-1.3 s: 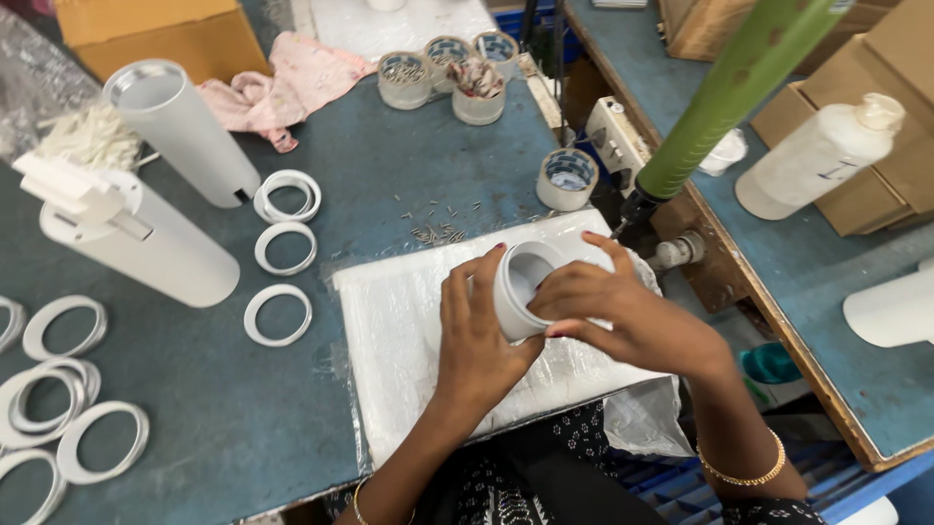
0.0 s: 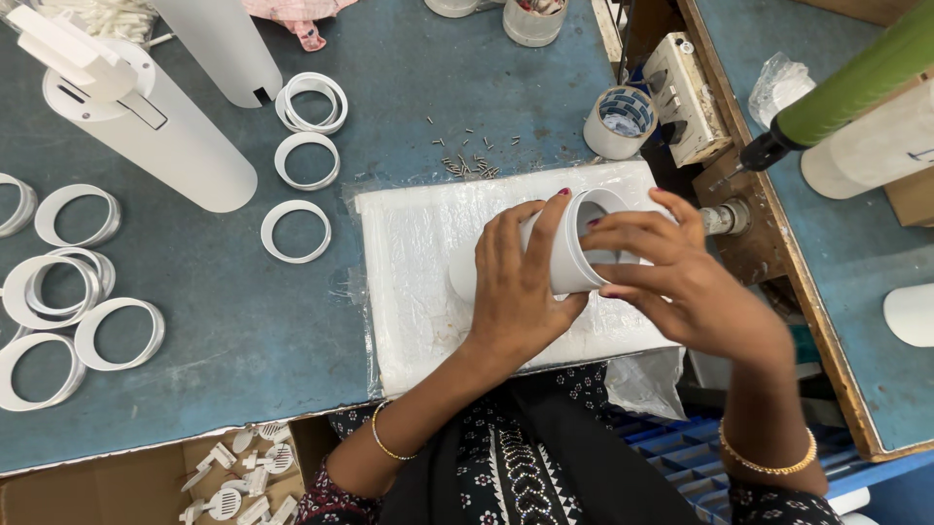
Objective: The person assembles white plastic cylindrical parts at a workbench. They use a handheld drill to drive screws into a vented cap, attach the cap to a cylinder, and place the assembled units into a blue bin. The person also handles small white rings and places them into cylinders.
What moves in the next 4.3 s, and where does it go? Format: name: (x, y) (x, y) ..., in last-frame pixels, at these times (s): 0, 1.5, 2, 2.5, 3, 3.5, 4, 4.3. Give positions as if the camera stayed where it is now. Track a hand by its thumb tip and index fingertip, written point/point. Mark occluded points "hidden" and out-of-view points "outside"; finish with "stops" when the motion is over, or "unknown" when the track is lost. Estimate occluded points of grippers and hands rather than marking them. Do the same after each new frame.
white open cylinder: (533, 251) (455, 270) (414, 314) (633, 329) outside outside outside outside
white plastic ring: (595, 239) (546, 165) (347, 201) stops
left hand: (589, 289)/(564, 197) (515, 309)/(443, 213) (467, 337)/(412, 261) (556, 351)/(569, 308) (535, 331)/(549, 328) (537, 339)/(551, 335) (528, 333)/(539, 329) (529, 328)/(541, 325)
right hand: (603, 299)/(595, 276) (544, 191)/(543, 96) (391, 222)/(367, 169) (633, 409)/(656, 327) outside outside outside outside

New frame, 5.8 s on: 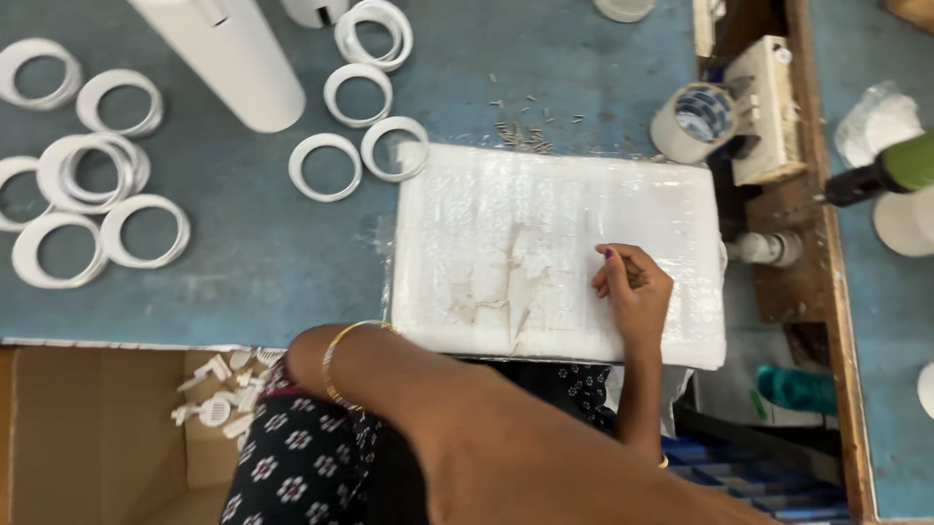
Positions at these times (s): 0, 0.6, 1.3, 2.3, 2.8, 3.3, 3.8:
white cylinder with vented cap and bracket: (233, 58) (233, 58) (233, 58) (541, 229) (551, 232) (530, 231) (535, 238)
left hand: outside outside/(741, 479) (237, 54)/outside (576, 266)/(504, 178) (543, 277)/(530, 167) (540, 243)/(555, 173) (539, 258)/(561, 183)
right hand: (609, 255)/(598, 251) (619, 248)/(608, 247) (613, 245)/(602, 245) (526, 270)/(594, 171) (574, 275)/(591, 166) (561, 236)/(545, 162) (541, 249)/(558, 185)

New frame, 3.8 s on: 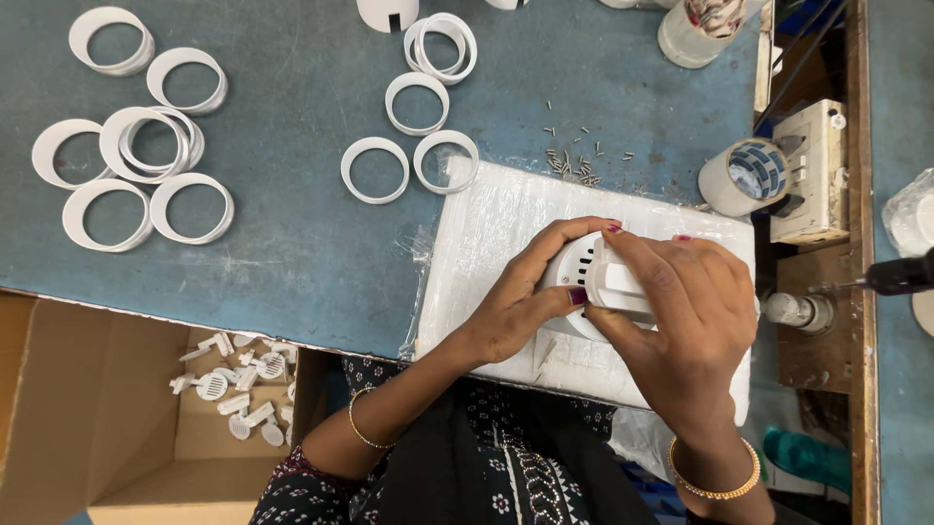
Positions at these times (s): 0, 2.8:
left hand: (579, 301)/(611, 227) outside
right hand: (583, 293)/(615, 235) (752, 365)/(746, 336)

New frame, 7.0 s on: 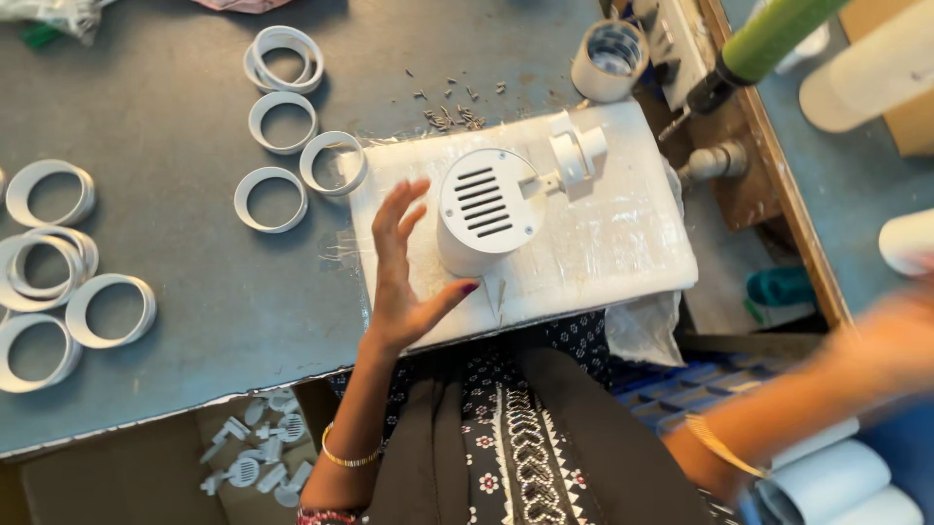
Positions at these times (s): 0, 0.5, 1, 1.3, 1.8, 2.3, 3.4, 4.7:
white cylinder with vented cap and bracket: (483, 213) (511, 224) (509, 218) (511, 215) (510, 217) (511, 216) (505, 217) (502, 222)
green electric screwdriver: (766, 39) (766, 39) (778, 54) (736, 115) (711, 92) (698, 111) (563, 38) (685, 55)
left hand: (477, 286)/(403, 189) (523, 274)/(453, 184) (498, 225)/(471, 152) (501, 224)/(486, 161) (499, 221)/(490, 163) (502, 222)/(496, 167) (505, 218)/(479, 154) (504, 218)/(462, 143)
right hand: (886, 261)/(929, 212) (534, 153)/(532, 103) outside (803, 56)/(787, 81) (776, 13)/(764, 53) (780, 27)/(765, 77) outside outside

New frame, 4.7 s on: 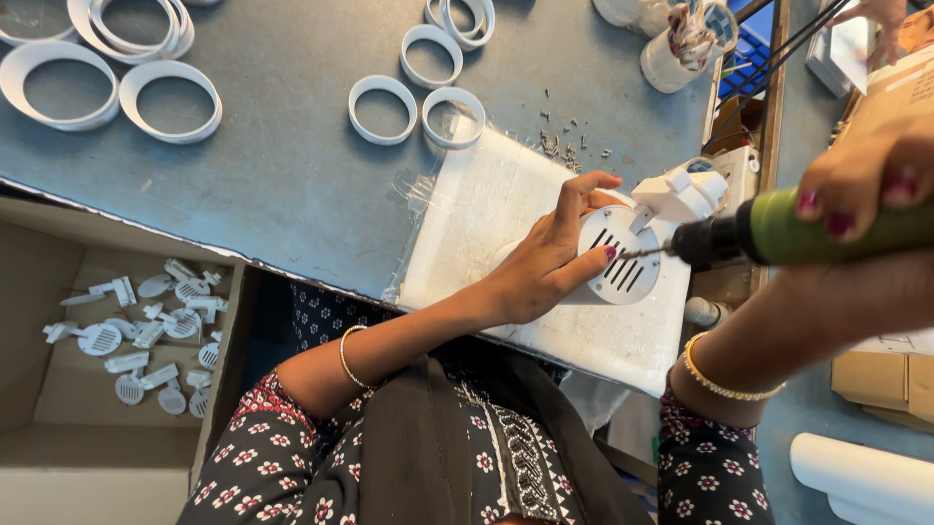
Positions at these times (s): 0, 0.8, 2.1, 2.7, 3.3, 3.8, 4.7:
white cylinder with vented cap and bracket: (601, 258) (593, 259) (593, 256) (579, 265) stops
green electric screwdriver: (817, 226) (799, 289) (797, 312) (788, 277) (786, 279) (823, 177) (785, 135)
left hand: (606, 256)/(611, 178) (607, 258)/(613, 182) (607, 256)/(605, 194) (707, 153)/(741, 110) (774, 149)/(702, 218) (769, 135)/(731, 195) (745, 172)/(735, 183)
right hand: outside/(902, 191) (919, 303)/(883, 291) (888, 363)/(856, 336) (932, 293)/(878, 263) (930, 249)/(857, 255) outside/(885, 154) (901, 89)/(843, 110)

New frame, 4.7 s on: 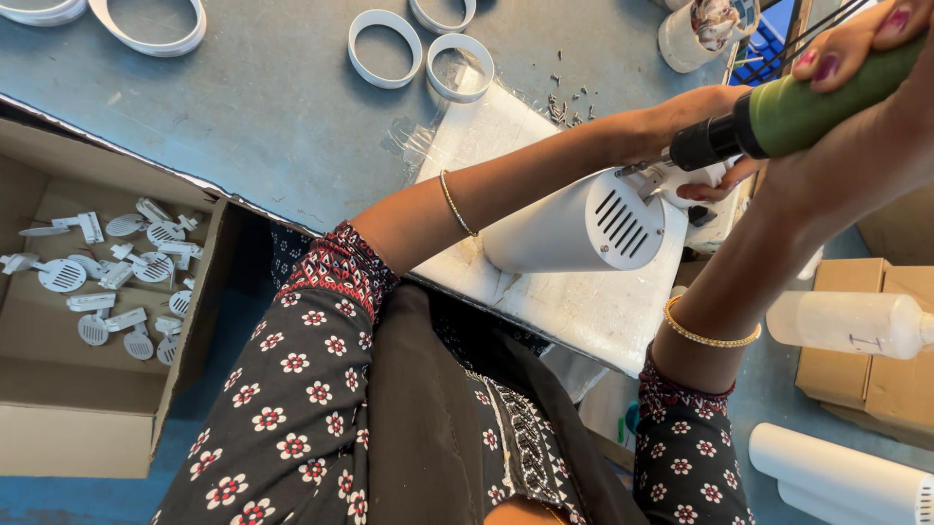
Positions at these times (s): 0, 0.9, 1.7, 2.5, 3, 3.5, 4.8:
white cylinder with vented cap and bracket: (579, 223) (583, 223) (586, 224) (590, 223) (591, 226) (574, 225) (563, 234)
green electric screwdriver: (810, 105) (844, 210) (840, 218) (874, 204) (917, 221) outside outside
left hand: (761, 145)/(748, 156) (794, 106)/(714, 179) (798, 110)/(718, 183) (791, 99)/(716, 173) (780, 69)/(707, 157) (727, 40)/(692, 138) (700, 121)/(667, 167)
right hand: outside/(871, 85) outside/(911, 194) outside/(919, 199) outside (833, 238)/outside (512, 251)/(583, 228) (497, 269)/(525, 241)

